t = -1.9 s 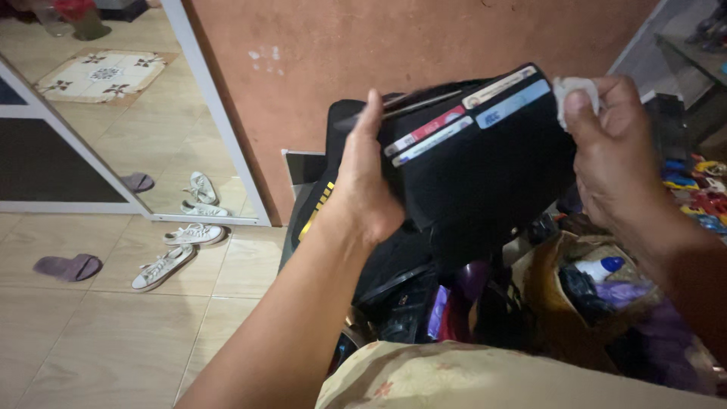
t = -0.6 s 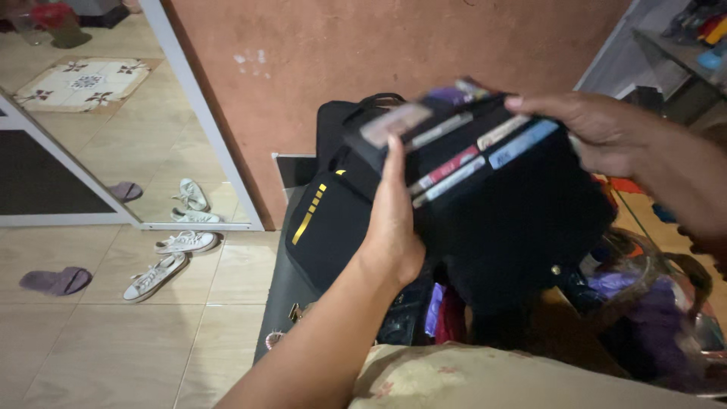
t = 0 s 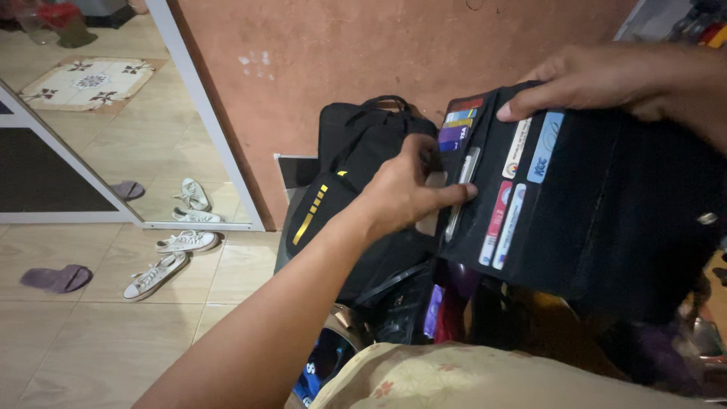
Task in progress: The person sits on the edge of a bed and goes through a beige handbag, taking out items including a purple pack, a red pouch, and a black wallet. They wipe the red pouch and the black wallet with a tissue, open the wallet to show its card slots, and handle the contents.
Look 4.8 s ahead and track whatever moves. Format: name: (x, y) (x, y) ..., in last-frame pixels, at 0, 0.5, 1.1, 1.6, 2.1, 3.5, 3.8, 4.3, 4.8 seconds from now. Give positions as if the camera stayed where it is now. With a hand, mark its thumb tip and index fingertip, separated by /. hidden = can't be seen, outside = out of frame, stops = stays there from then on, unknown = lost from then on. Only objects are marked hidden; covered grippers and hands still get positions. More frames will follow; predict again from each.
black wallet: (562, 195) (565, 194) (569, 203) (574, 206) (564, 208) (438, 158) (451, 157) (465, 157) (526, 153)
crumpled white tissue: hidden hidden hidden hidden hidden (536, 207) (513, 215) (553, 137) (542, 151)
left hand: (472, 192)/(430, 147) (453, 167)/(426, 152) (465, 174)/(470, 150) (478, 175)/(466, 176) (482, 161)/(474, 162) (454, 149)/(400, 139) (461, 148)/(436, 139) (446, 155)/(405, 150) (430, 78)/(429, 126)
right hand: (508, 116)/(534, 112) (523, 101)/(537, 104) (521, 120)/(533, 116) (511, 119)/(512, 117) (517, 121)/(511, 123) (480, 163)/(495, 144) (505, 158)/(465, 171) (516, 148)/(523, 114) (544, 102)/(539, 87)

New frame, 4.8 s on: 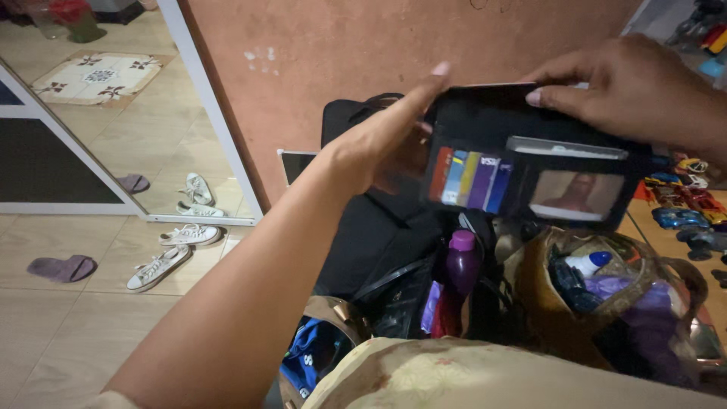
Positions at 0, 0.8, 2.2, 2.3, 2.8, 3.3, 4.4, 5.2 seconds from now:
black wallet: (528, 153) (465, 109) (443, 103) (425, 93) (406, 94) (424, 110) (427, 114) (430, 94)
crumpled white tissue: (544, 151) (524, 174) (584, 106) (589, 100) (650, 128) hidden (492, 154) (527, 200)
pink banknote: hidden hidden (443, 133) (478, 103) (587, 38) (445, 131) hidden hidden
left hand: (433, 77)/(432, 127) (413, 59)/(439, 72) (395, 45)/(405, 67) (375, 42)/(389, 58) (353, 51)/(369, 59) (376, 57)/(391, 63) (367, 63)/(391, 69) (336, 71)/(362, 52)
right hand: (547, 103)/(542, 89) (487, 176)/(483, 138) (466, 131)/(456, 116) (527, 97)/(512, 78) (599, 112)/(618, 92) (463, 141)/(461, 105) (454, 189)/(453, 154) (514, 145)/(511, 162)

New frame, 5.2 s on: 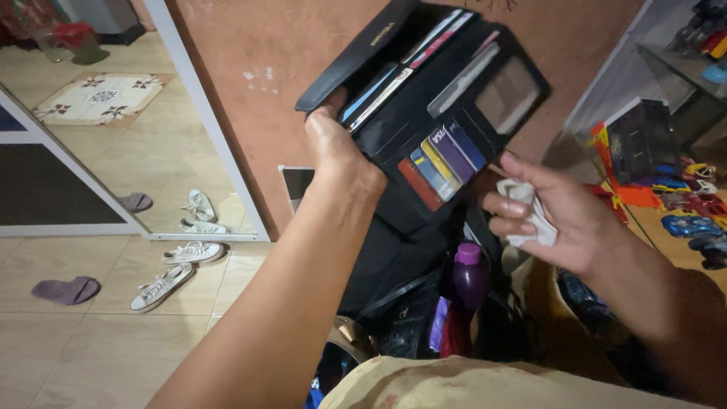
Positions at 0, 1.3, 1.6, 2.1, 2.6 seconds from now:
black wallet: (429, 108) (440, 115) (446, 124) (435, 147) (445, 147)
crumpled white tissue: (529, 212) (547, 118) (595, 152) (537, 213) (542, 208)
left hand: (336, 87)/(362, 69) (364, 60)/(396, 51) (348, 101)/(371, 99) (370, 124)/(390, 119) (389, 107)/(425, 116)
right hand: (515, 158)/(513, 175) (524, 124)/(510, 103) (563, 80)/(542, 118) (511, 150)/(515, 166) (532, 147)/(529, 169)

